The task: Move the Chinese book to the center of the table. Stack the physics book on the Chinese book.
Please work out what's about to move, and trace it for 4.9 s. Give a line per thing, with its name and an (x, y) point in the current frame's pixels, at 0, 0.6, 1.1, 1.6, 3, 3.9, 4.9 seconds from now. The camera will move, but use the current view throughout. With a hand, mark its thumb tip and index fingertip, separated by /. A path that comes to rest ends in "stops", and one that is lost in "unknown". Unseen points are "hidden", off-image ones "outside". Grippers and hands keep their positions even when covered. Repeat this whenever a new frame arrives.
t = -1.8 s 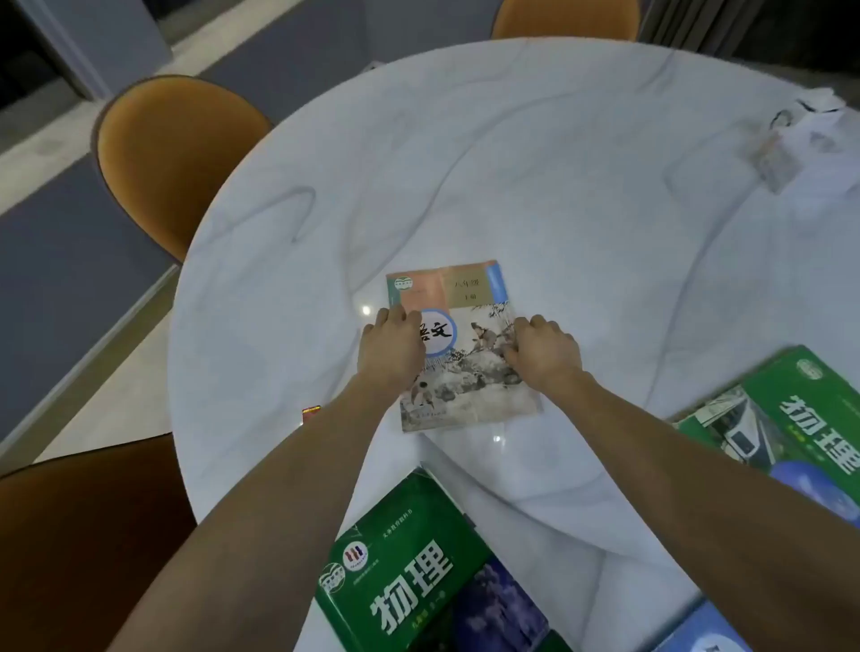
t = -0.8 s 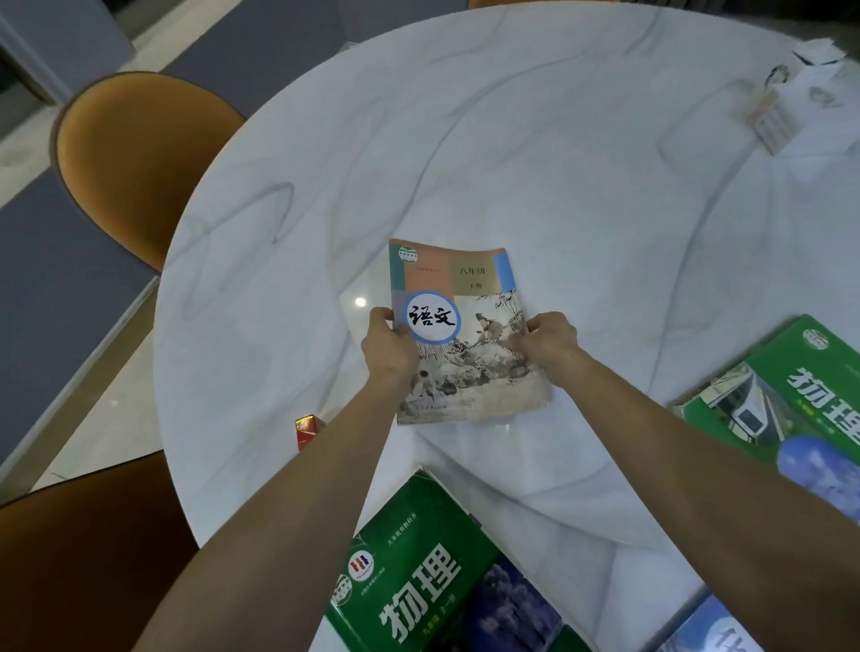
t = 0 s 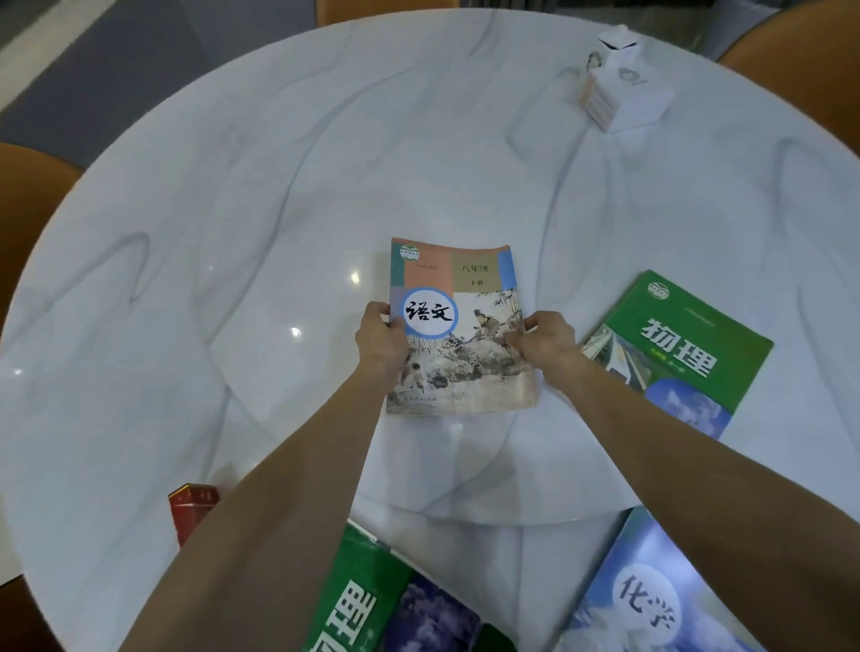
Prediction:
Chinese textbook with painted cover: (460, 327) (462, 337) (479, 334) (479, 334) (479, 334) hidden hidden
green physics textbook: (671, 366) (671, 366) (671, 366) (671, 366) (611, 319) (460, 336) (459, 331)
left hand: (392, 319)/(391, 313) (398, 340)/(390, 340) (474, 314)/(462, 303) (583, 336)/(576, 324) (538, 321)/(537, 304) (400, 348)/(398, 338) (398, 348)/(388, 352)
right hand: (506, 336)/(517, 337) (511, 340)/(523, 337) (566, 320)/(571, 314) (700, 382)/(702, 369) (692, 356)/(691, 336) (525, 345)/(524, 329) (525, 340)/(525, 337)

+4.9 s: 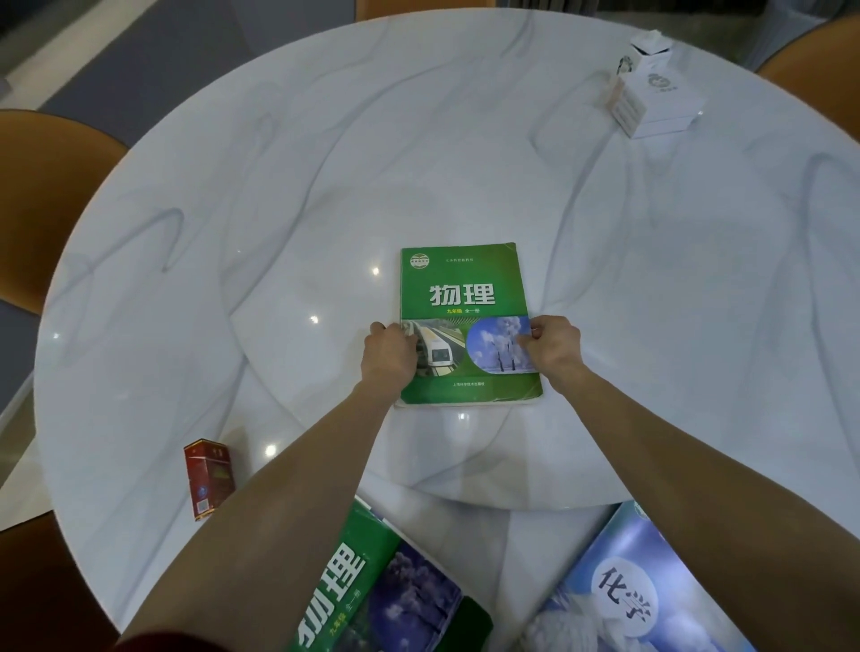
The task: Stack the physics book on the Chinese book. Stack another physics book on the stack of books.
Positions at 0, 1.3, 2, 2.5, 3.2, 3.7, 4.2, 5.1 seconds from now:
green physics textbook: (466, 321) (458, 382) (458, 382) (458, 382) (458, 382) (458, 382) (458, 382) hidden
worn dark green physics textbook: (370, 598) (370, 598) (376, 585) (362, 583) (415, 444) (466, 325) (476, 315) (468, 320)
left hand: (405, 331)/(396, 335) (284, 623)/(264, 589) outside outside/(244, 638) (327, 444)/(340, 416) (394, 305)/(396, 295) (413, 292)/(411, 285) (403, 305)/(402, 312)
right hand: (528, 334)/(529, 332) (388, 556)/(392, 517) (399, 567)/(411, 548) (401, 570)/(416, 551) (491, 459)/(494, 435) (531, 336)/(536, 317) (531, 316)/(529, 306) (526, 318)/(526, 315)

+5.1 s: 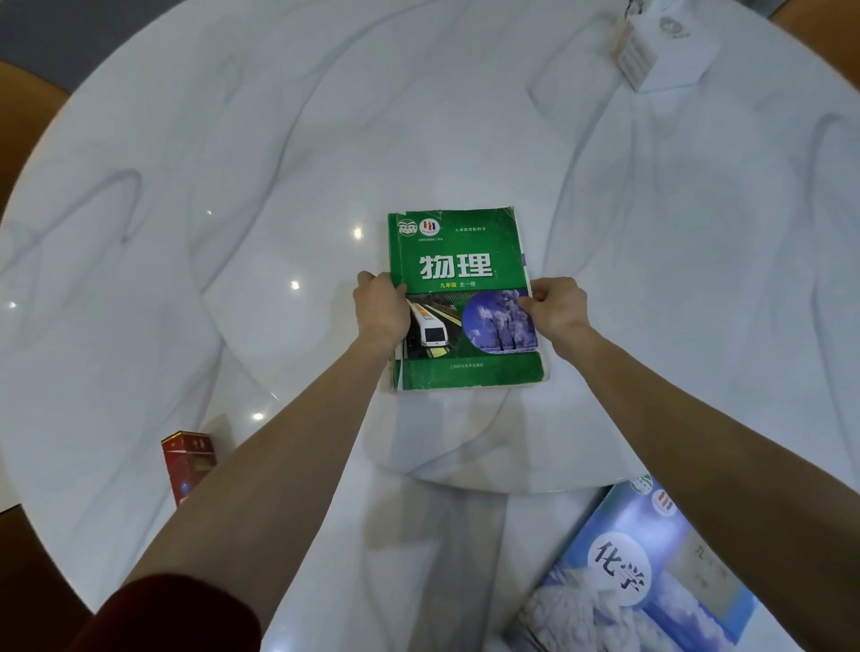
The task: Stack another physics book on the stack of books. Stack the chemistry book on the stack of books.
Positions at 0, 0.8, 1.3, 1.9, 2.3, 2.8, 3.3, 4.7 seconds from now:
blue chemistry textbook: (638, 591) (638, 591) (638, 591) (618, 587) (642, 612) (649, 555) (570, 383) (468, 294)
left hand: (394, 283)/(393, 289) (459, 309)/(448, 302) (584, 456)/(575, 430) (588, 569)/(569, 533) (612, 589)/(621, 570) (604, 537)/(630, 523) (490, 370)/(496, 351) (398, 296)/(391, 292)
right hand: (525, 295)/(525, 291) (558, 334)/(562, 328) (661, 482)/(657, 460) outside/(716, 647) outside (731, 640)/(739, 640) (656, 409)/(671, 410) (534, 287)/(533, 288)

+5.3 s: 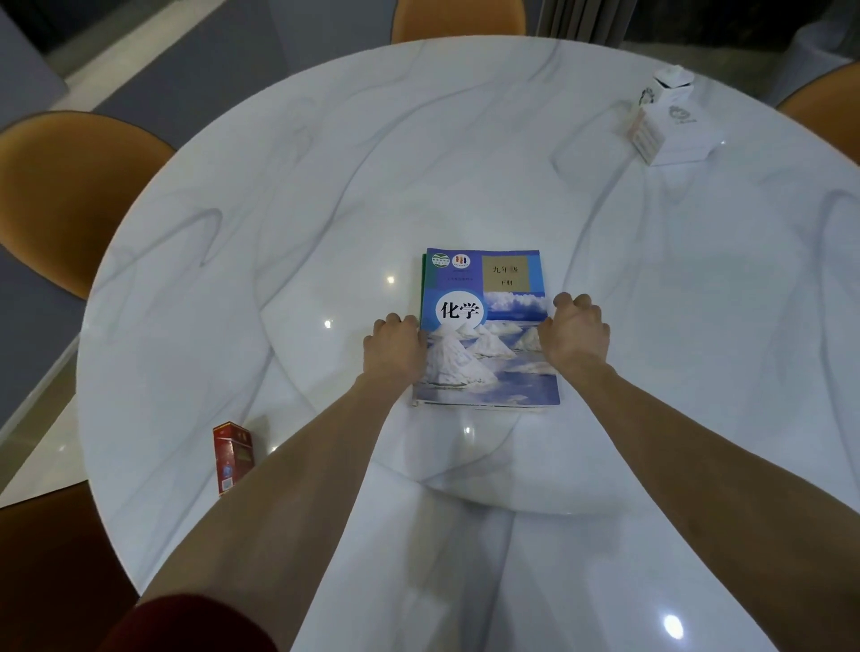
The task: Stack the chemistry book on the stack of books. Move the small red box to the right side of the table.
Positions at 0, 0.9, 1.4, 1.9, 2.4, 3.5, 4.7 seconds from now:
small red box: (234, 454) (234, 454) (234, 454) (234, 469) (287, 445) (769, 477) (855, 503)
left hand: (416, 329)/(408, 326) (273, 445)/(269, 404) (250, 502)/(240, 426) (254, 490)/(234, 441) (310, 481)/(274, 415) (772, 522)/(764, 434) (845, 558)/(838, 491)
right hand: (554, 317)/(560, 303) (328, 417)/(332, 396) (267, 471)/(272, 449) (268, 470)/(277, 452) (304, 432)/(312, 424) (812, 488)/(788, 467) outside

